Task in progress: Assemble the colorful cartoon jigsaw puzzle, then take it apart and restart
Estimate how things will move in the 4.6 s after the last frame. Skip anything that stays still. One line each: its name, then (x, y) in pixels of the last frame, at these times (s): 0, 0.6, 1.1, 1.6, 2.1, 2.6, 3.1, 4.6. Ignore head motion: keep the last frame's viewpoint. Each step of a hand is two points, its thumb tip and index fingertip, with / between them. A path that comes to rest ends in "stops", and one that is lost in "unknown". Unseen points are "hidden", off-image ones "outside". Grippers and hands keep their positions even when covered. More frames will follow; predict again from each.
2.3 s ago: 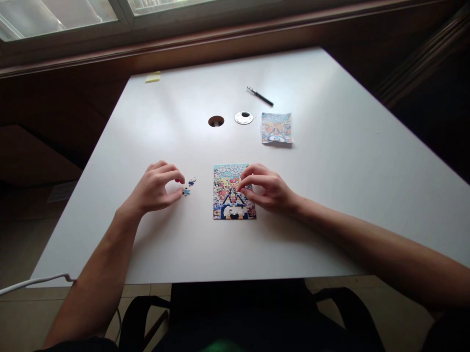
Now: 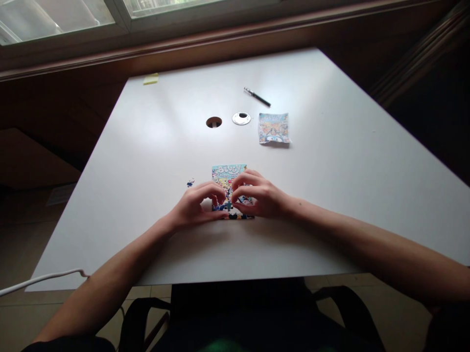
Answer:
dark blue and white puzzle piece: (190, 183) (190, 183) (190, 183) (190, 183) (190, 182) (190, 182) (209, 189) (213, 199)
left hand: (226, 213)/(224, 202) (219, 203)/(216, 202) (218, 205)/(217, 204) (222, 219)/(231, 215) (201, 191)/(207, 190) (187, 185)/(194, 179) (207, 192)/(206, 192) (212, 199)/(212, 200)
right hand: (235, 203)/(235, 204) (239, 205)/(238, 206) (240, 205)/(238, 206) (241, 207)/(237, 209) (243, 202)/(238, 207) (247, 196)/(242, 200) (243, 198)/(241, 200) (247, 206)/(248, 207)

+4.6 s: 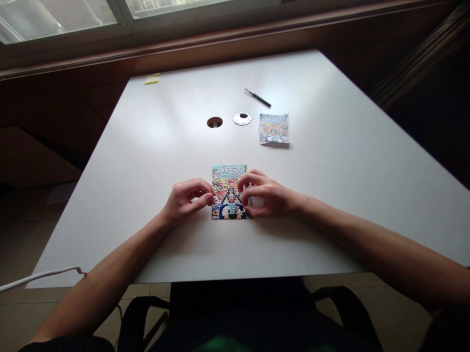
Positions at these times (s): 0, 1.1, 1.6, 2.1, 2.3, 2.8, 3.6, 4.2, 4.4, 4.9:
paper reference picture: (274, 129) (274, 129) (274, 129) (273, 128) (267, 122) (270, 144) stops
left hand: (212, 198)/(212, 199) (212, 198)/(212, 203) (224, 212)/(230, 189) (218, 196)/(221, 181) (206, 182)/(210, 170) (265, 196)/(248, 163) (237, 201)/(230, 170) (234, 211)/(228, 169) (225, 212)/(222, 170) (222, 216)/(218, 174)
right hand: (247, 206)/(248, 207) (253, 207)/(250, 213) (271, 160)/(269, 159) (285, 138)/(278, 137) (288, 137)/(279, 133) (293, 158)/(281, 149) (237, 195)/(238, 170) (239, 192)/(240, 167) (259, 175)/(259, 150) (279, 155)/(275, 159)

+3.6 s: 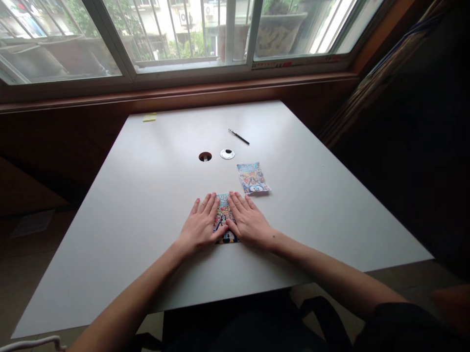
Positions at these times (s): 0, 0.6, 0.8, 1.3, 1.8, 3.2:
paper reference picture: (253, 178) (253, 178) (253, 178) (250, 180) (231, 216) (264, 171)
left hand: (227, 225)/(220, 198) (224, 235)/(218, 198) (218, 236)/(214, 200) (215, 240)/(210, 203) (217, 244)/(223, 217) (212, 225)/(204, 196)
right hand: (227, 220)/(227, 198) (228, 218)/(228, 196) (243, 203)/(242, 182) (256, 189)/(254, 191) (238, 233)/(237, 230) (237, 226)/(237, 199)

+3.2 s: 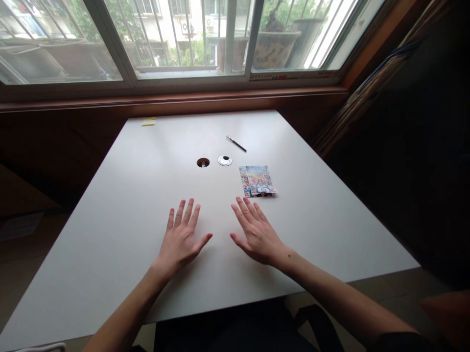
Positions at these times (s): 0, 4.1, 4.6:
left hand: (209, 233)/(200, 203) outside outside

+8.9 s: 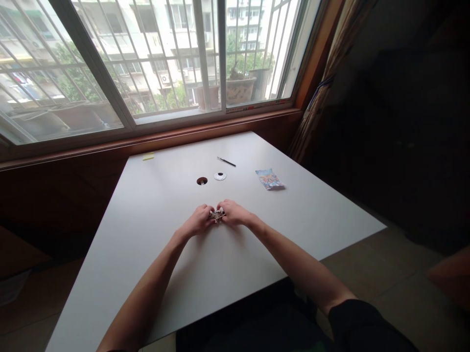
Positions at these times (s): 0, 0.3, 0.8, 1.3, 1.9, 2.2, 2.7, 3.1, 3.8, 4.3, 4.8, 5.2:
colorful cartoon jigsaw puzzle: (217, 215) (216, 216) (216, 219) (214, 222) (213, 217) (212, 221) (207, 217) (206, 218) (209, 217) (210, 221) (214, 222) (212, 216)
left hand: (215, 220)/(216, 215) (215, 219)/(217, 216) (208, 205)/(211, 202) (212, 237)/(206, 209) (210, 214)/(211, 211) (201, 213)/(204, 204) (207, 225)/(208, 216) (207, 223)/(207, 217) (202, 213)/(205, 206) (198, 227)/(204, 210) (205, 231)/(213, 210) (209, 217)/(213, 214)
right hand: (222, 219)/(218, 211) (222, 218)/(216, 214) (223, 211)/(216, 208) (223, 233)/(218, 215) (217, 213)/(212, 209) (225, 217)/(214, 206) (212, 223)/(208, 213) (211, 221)/(210, 219) (216, 212)/(212, 210) (221, 220)/(210, 205) (224, 230)/(218, 216) (216, 214)/(213, 213)

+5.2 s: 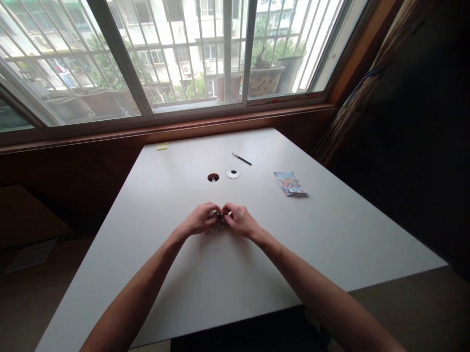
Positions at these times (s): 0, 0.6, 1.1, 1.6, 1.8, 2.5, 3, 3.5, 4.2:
paper reference picture: (290, 184) (290, 184) (290, 184) (290, 184) (290, 184) (290, 184) (290, 184) (287, 183) (231, 184)
left hand: (218, 219)/(222, 216) (217, 211)/(215, 210) (207, 233)/(209, 213) (221, 229)/(222, 216) (216, 221)/(218, 217) (211, 217)/(213, 209) (229, 243)/(223, 205) (234, 223)/(237, 211) (186, 219)/(189, 214)
right hand: (226, 217)/(222, 215) (225, 214)/(225, 213) (237, 220)/(228, 206) (225, 222)/(221, 219) (226, 216)/(222, 215) (228, 220)/(220, 209) (230, 227)/(222, 217) (283, 197)/(285, 185) (239, 190)/(237, 187)

